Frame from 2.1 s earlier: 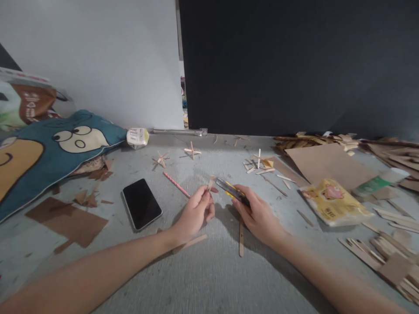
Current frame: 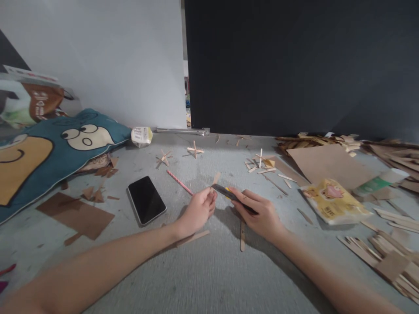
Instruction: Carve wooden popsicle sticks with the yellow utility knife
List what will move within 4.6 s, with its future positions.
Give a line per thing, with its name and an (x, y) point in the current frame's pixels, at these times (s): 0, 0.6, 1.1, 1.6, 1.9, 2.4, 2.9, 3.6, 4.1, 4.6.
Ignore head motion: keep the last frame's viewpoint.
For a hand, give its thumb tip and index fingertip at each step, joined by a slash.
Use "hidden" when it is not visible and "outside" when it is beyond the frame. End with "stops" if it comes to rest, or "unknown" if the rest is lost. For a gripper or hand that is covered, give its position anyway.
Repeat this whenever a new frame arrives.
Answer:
yellow and black utility knife: (238, 200) (239, 192) (237, 201) (239, 197) (241, 195) (239, 188) (230, 197) (234, 204) stops
wooden popsicle stick: (213, 185) (217, 190) (224, 208) (219, 198) (220, 197) (215, 185) (222, 190) (215, 185) stops
left hand: (219, 188)/(212, 203) (224, 199)/(222, 204) (217, 191)/(221, 193) (226, 195)/(217, 202) (225, 194)/(217, 202) (212, 182)/(206, 189) (226, 197)/(222, 204) (216, 188)/(212, 202) stops
right hand: (234, 201)/(225, 189) (222, 195)/(223, 194) (224, 205)/(231, 213) (225, 200)/(231, 207) (227, 200)/(231, 207) (235, 190)/(235, 196) (227, 199)/(223, 196) (229, 205)/(221, 192) stops

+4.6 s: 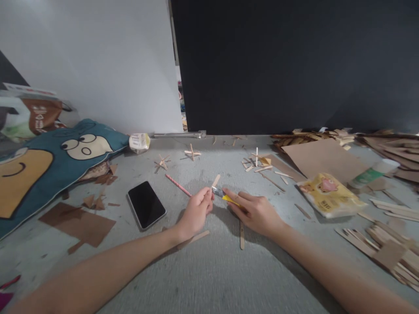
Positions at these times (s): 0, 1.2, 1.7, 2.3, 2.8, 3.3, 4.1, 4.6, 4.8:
yellow and black utility knife: (234, 203) (237, 201) (244, 191) (244, 192) (246, 192) (254, 187) (266, 230) (258, 235) (254, 236)
wooden popsicle stick: (213, 187) (215, 186) (217, 188) (217, 187) (215, 187) (215, 186) (219, 190) (224, 193) (224, 193)
left hand: (214, 189)/(213, 202) (214, 190)/(213, 203) (217, 194)/(224, 198) (218, 193)/(217, 198) (216, 193)/(212, 201) (215, 192)/(215, 197) (219, 197)/(221, 206) (221, 200)/(221, 210) (220, 200)/(220, 211)
right hand: (231, 203)/(221, 190) (232, 200)/(224, 187) (238, 192)/(234, 182) (238, 192)/(234, 184) (239, 193)/(239, 181) (250, 189)/(239, 181) (243, 211)/(231, 199) (237, 213)/(227, 208) (234, 215)/(227, 214)

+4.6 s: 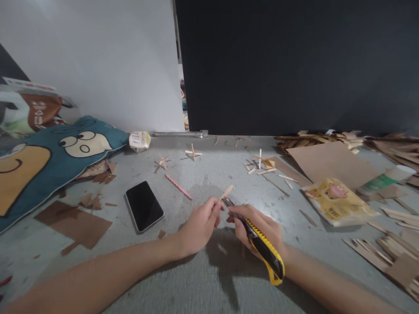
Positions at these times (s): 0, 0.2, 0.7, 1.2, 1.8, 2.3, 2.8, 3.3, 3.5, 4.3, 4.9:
yellow and black utility knife: (260, 243) (256, 244) (251, 245) (256, 239) (267, 212) (252, 230) (251, 231) (252, 231) (252, 231) (271, 243) (241, 222)
wooden popsicle stick: (225, 196) (224, 196) (225, 196) (226, 196) (224, 195) (219, 196) (223, 202) (223, 200) (223, 200) (225, 202) (227, 206)
left hand: (221, 203)/(222, 214) (221, 204)/(220, 215) (219, 207)/(222, 216) (219, 206)/(222, 215) (221, 203)/(224, 208) (217, 199)/(221, 209) (221, 202)/(224, 208) (222, 198)/(222, 208) (223, 199)/(223, 205) (226, 203)/(218, 204) (226, 204)/(227, 207)
right hand: (238, 219)/(227, 213) (235, 220)/(228, 219) (235, 219)/(224, 219) (234, 215)/(230, 219) (244, 198)/(237, 205) (233, 216)/(234, 199) (233, 214)/(228, 201) (232, 214)/(228, 202) (232, 214)/(229, 202) (248, 214)/(241, 210) (235, 208)/(226, 210)

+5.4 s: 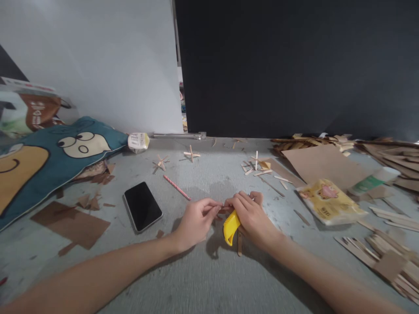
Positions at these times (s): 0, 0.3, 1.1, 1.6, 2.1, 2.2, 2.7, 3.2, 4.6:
yellow and black utility knife: (234, 222) (233, 220) (238, 224) (239, 224) (234, 222) (233, 225) (253, 212) (237, 230) (261, 229)
wooden popsicle stick: (224, 207) (223, 206) (223, 199) (222, 204) (222, 206) (221, 205) (227, 201) (219, 201) (217, 200)
left hand: (223, 206)/(224, 209) (225, 205)/(223, 209) (217, 196)/(215, 199) (221, 201)/(220, 203) (221, 204)/(221, 207) (219, 201)/(219, 205) (216, 204)/(221, 207) (218, 195)/(217, 194) (224, 208)/(221, 203)
right hand: (236, 211)/(226, 210) (235, 216)/(226, 211) (233, 209)/(227, 213) (228, 206)/(223, 205) (234, 210)/(225, 212) (232, 212)/(223, 214) (235, 200)/(231, 197) (233, 213)/(223, 212) (238, 209)/(229, 201)

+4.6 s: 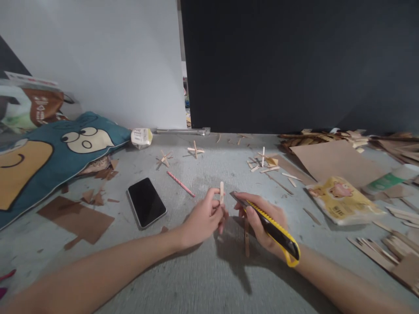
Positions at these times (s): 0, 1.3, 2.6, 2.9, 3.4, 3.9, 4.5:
yellow and black utility knife: (270, 227) (257, 237) (265, 207) (266, 214) (267, 219) (270, 213) (282, 212)
left hand: (229, 204)/(226, 200) (229, 208)/(230, 201) (232, 201)/(226, 197) (232, 201)/(226, 197) (232, 201)/(227, 200) (232, 202)/(230, 202) (231, 203)/(223, 210)
right hand: (245, 206)/(235, 198) (239, 213)/(227, 208) (244, 195)/(232, 193) (246, 198)/(234, 194) (242, 200)/(232, 197) (245, 197)/(234, 199) (261, 189)/(254, 186)

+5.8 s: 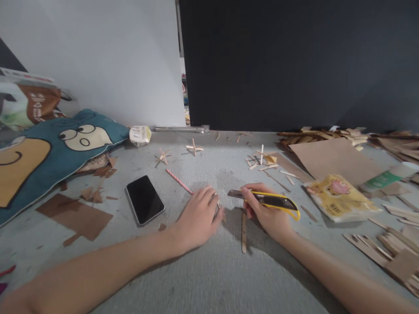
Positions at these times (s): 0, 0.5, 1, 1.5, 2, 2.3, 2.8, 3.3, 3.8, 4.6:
yellow and black utility knife: (267, 201) (266, 201) (265, 200) (272, 204) (259, 202) (255, 202) (254, 200) (253, 200) (251, 197) (249, 202)
wooden popsicle stick: (219, 206) (227, 213) (227, 224) (222, 212) (219, 206) stops
left hand: (222, 209)/(224, 202) (217, 217)/(219, 209) (223, 219)/(232, 219) (222, 220)/(230, 211) (220, 215)/(227, 204) (222, 216)/(228, 202) (220, 216)/(225, 195) (219, 215)/(225, 195) (220, 216)/(219, 174) (223, 217)/(218, 171)
right hand: (241, 188)/(240, 192) (243, 187)/(237, 190) (241, 187)/(235, 194) (245, 193)/(238, 203) (233, 200)/(232, 201) (230, 199)/(229, 202) (229, 196)/(227, 202) (229, 196)/(227, 202) (226, 194)/(229, 204) (225, 195)/(232, 209)

